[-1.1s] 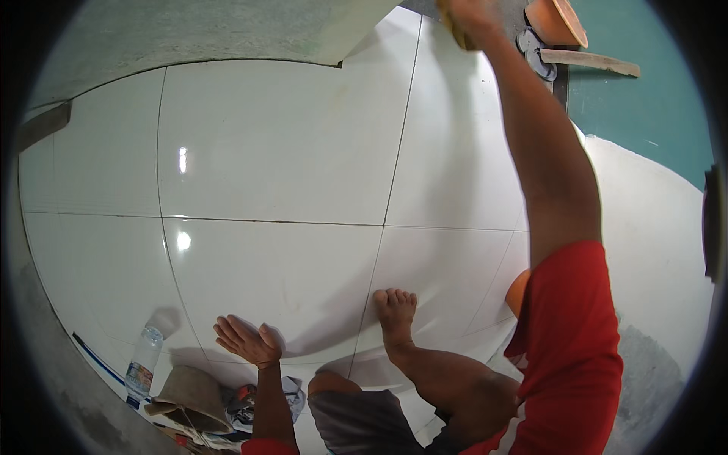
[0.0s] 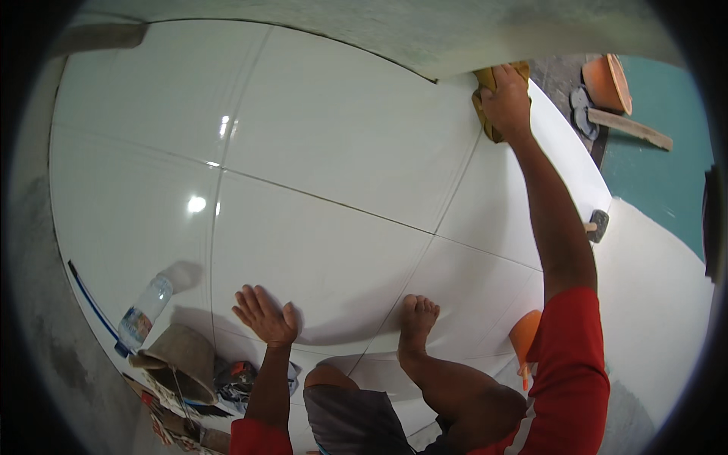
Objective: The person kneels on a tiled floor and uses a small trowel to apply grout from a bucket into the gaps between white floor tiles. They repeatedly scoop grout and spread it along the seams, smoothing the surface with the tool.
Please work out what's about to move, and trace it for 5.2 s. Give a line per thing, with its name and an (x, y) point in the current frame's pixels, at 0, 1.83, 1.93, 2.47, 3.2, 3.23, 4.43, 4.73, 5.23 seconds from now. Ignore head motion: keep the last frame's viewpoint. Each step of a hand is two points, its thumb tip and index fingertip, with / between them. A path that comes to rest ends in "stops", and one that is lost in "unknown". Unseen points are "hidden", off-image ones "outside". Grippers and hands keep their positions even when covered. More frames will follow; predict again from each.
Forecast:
mustard yellow cloth: (491, 100) (228, 210) (365, 166) (350, 280) (334, 412) (314, 412) (179, 387) (198, 412) (293, 423)
blue broom with black bristles: (122, 348) (122, 348) (122, 348) (122, 348) (122, 348) (122, 348) (146, 359) (135, 362) (135, 362)
off-white crumpled rag: hidden (173, 393) (173, 393) (173, 393) (173, 393) (173, 393) (159, 381) (144, 376) (144, 376)
left hand: (288, 304)/(254, 288) (306, 361)/(281, 354) (303, 360)/(279, 354) (298, 357)/(274, 351) (342, 407)/(322, 415) (342, 408)/(322, 415) (354, 408)/(344, 412) (353, 411)/(344, 415) (331, 415)/(329, 421)
right hand: (491, 93)/(500, 69) (264, 244)/(246, 230) (365, 192)/(366, 167) (542, 321)/(551, 304) (362, 429)/(352, 413) (346, 429)/(334, 414) (177, 388)/(172, 389) (196, 411)/(194, 415) (294, 421)/(298, 425)

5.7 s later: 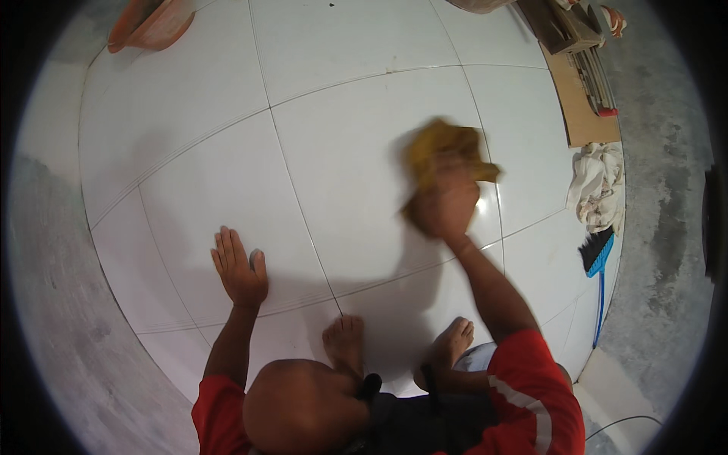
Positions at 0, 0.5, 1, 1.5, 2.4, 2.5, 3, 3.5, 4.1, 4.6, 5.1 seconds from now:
mustard yellow cloth: (444, 168) (427, 59) (221, 197) (461, 156) hidden hidden hidden hidden hidden hidden hidden
orange grout bucket: (151, 23) (151, 23) (151, 23) (151, 23) (151, 23) (151, 23) (151, 23) (151, 23) (157, 16) (140, 36) (108, 62)
small dark grout scraper: hidden hidden hidden hidden hidden hidden (174, 9) (174, 9) (174, 9) (174, 9) (156, 34)
left hand: (256, 253)/(232, 231) (255, 261)/(233, 239) (264, 259)/(242, 241) (247, 261)/(222, 241) (266, 255)/(239, 231) (262, 259)/(240, 232) (195, 234)/(191, 214) (91, 92)/(93, 103) (125, 23)/(134, 34) (109, 46)/(118, 52) (86, 69)/(87, 73)
right hand: (427, 185)/(438, 163) (415, 73)/(421, 54) (233, 225)/(225, 209) (437, 178)/(453, 152) (519, 181)/(523, 158) (487, 163)/(491, 132) (418, 120)/(424, 60) (428, 130)/(425, 81) (318, 20)/(320, 10) (160, 8)/(162, 7) (143, 65)/(147, 63)

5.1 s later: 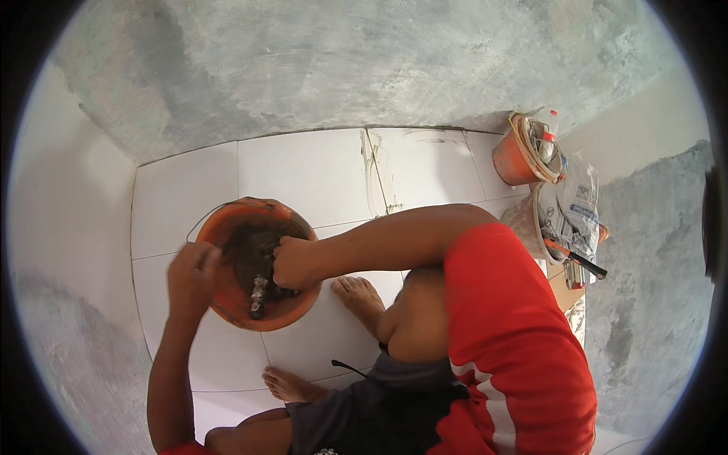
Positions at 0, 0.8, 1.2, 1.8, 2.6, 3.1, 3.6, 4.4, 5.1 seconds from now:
narrow grout-crusted trowel: (258, 292) (233, 270) (221, 257) (201, 262) (194, 269) (198, 263) (201, 262) (214, 271) (262, 265)
small dark grout scraper: (321, 257) (282, 289) (264, 293) (259, 255) (256, 211) (259, 212) (259, 220) (257, 205) (263, 200)
left hand: (215, 255)/(209, 253) (254, 299)/(249, 297) (223, 287)/(223, 291) (210, 283)/(208, 294) (209, 293)/(215, 297) (216, 294)/(209, 281) (219, 293)/(214, 284) (229, 291)/(223, 291) (270, 280)/(266, 279)
right hand: (297, 281)/(298, 278) (283, 260)/(283, 263) (289, 296)/(288, 299) (274, 263)/(268, 265) (263, 208)/(266, 199) (260, 204)/(257, 194) (263, 221)/(256, 214) (267, 204)/(263, 199) (271, 198)/(270, 194)

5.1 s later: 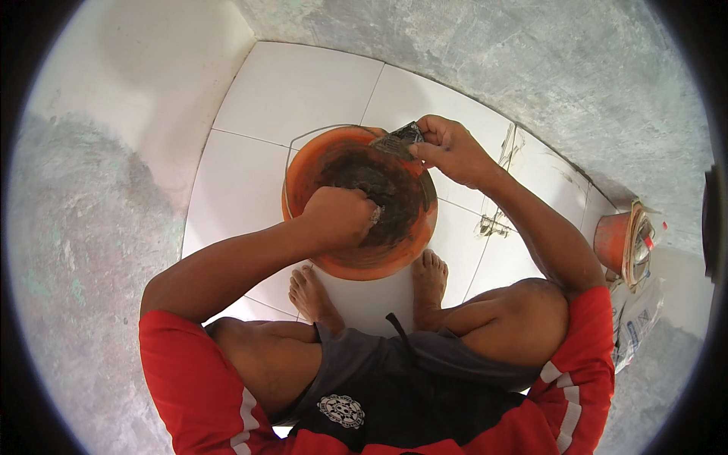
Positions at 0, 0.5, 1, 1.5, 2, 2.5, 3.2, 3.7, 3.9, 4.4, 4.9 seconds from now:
narrow grout-crusted trowel: (374, 213) (347, 193) (351, 194) (374, 151) (354, 157) (361, 144) (357, 132) (381, 127) (403, 142) (408, 149) (400, 151)
small dark grout scraper: (398, 140) (429, 179) (414, 196) (502, 195) (566, 172) (558, 165) (580, 193) (528, 146) (489, 127) (442, 151) (461, 138)
left hand: (362, 222)/(358, 218) (324, 215)/(321, 199) (328, 214)/(327, 194) (347, 176)/(347, 158) (333, 189)/(325, 171) (347, 169)/(339, 155) (348, 146)/(336, 157) (372, 145)/(363, 149) (390, 168)/(378, 155) (397, 161)/(392, 166) (386, 181)/(379, 170)
right hand: (413, 147)/(411, 140) (446, 197)/(437, 177) (433, 206)/(421, 190) (514, 208)/(507, 193) (561, 173)/(560, 174) (552, 164)/(552, 167) (576, 192)/(577, 194) (527, 151)/(527, 152) (491, 136)/(487, 136) (445, 176)/(452, 148) (469, 156)/(468, 137)

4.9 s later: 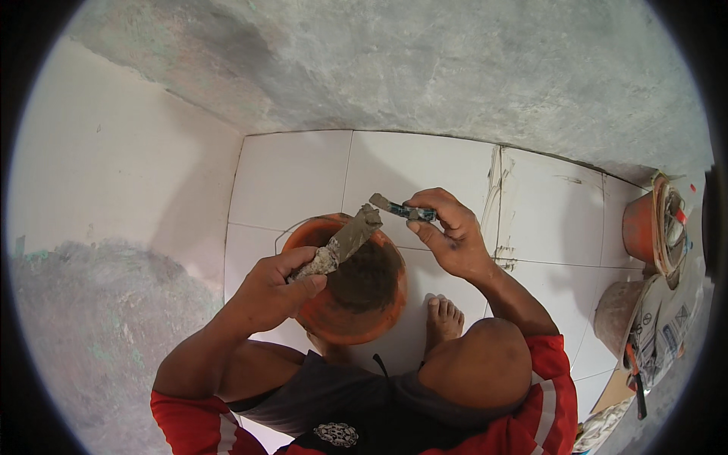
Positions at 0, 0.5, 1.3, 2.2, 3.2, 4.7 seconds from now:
narrow grout-crusted trowel: (339, 245) (343, 241) (306, 216) (308, 213) (317, 209) (303, 210)
small dark grout scraper: (403, 209) (399, 242) (555, 166) (540, 168) (497, 157) (378, 209)
left hand: (324, 278)/(328, 264) (330, 270)/(333, 259) (295, 247)/(296, 235) (296, 249)/(298, 234) (304, 242)/(306, 229) (300, 251)/(290, 216)
right hand: (415, 225)/(409, 206) (406, 253)/(396, 235) (548, 168)/(549, 171) (537, 169)/(537, 176) (498, 159)/(503, 163) (398, 208)/(386, 211)

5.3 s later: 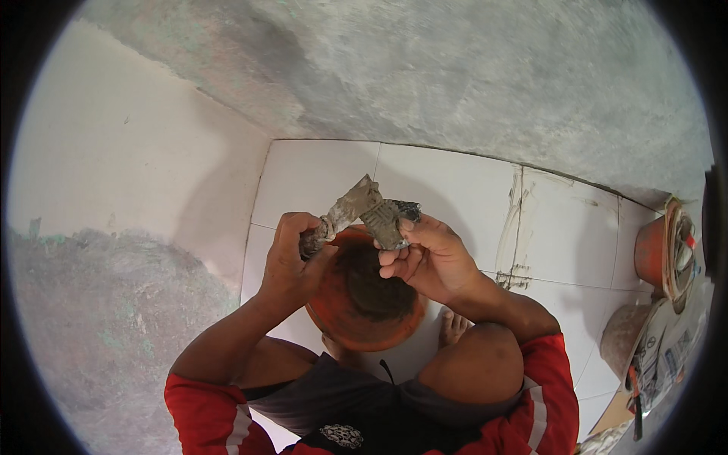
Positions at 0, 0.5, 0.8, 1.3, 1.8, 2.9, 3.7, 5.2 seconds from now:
narrow grout-crusted trowel: (339, 215) (332, 217) (298, 214) (302, 215) (316, 211) (355, 218) (363, 245) (353, 257)
small dark grout scraper: (390, 220) (456, 206) (547, 199) (534, 178) (535, 177) (397, 229) (425, 205) (422, 225)
left hand: (329, 251)/(315, 224) (312, 250)/(307, 225) (292, 250)/(285, 218) (296, 250)/(288, 218) (305, 248)/(303, 216) (342, 259)/(329, 227) (346, 261)/(352, 249) (339, 252)/(355, 257)
right hand: (408, 221)/(386, 227) (478, 215)/(457, 212) (549, 202)/(544, 205) (531, 180)/(533, 184) (535, 179)/(538, 182) (406, 229)/(393, 228) (429, 228)/(434, 198) (432, 243)/(425, 223)

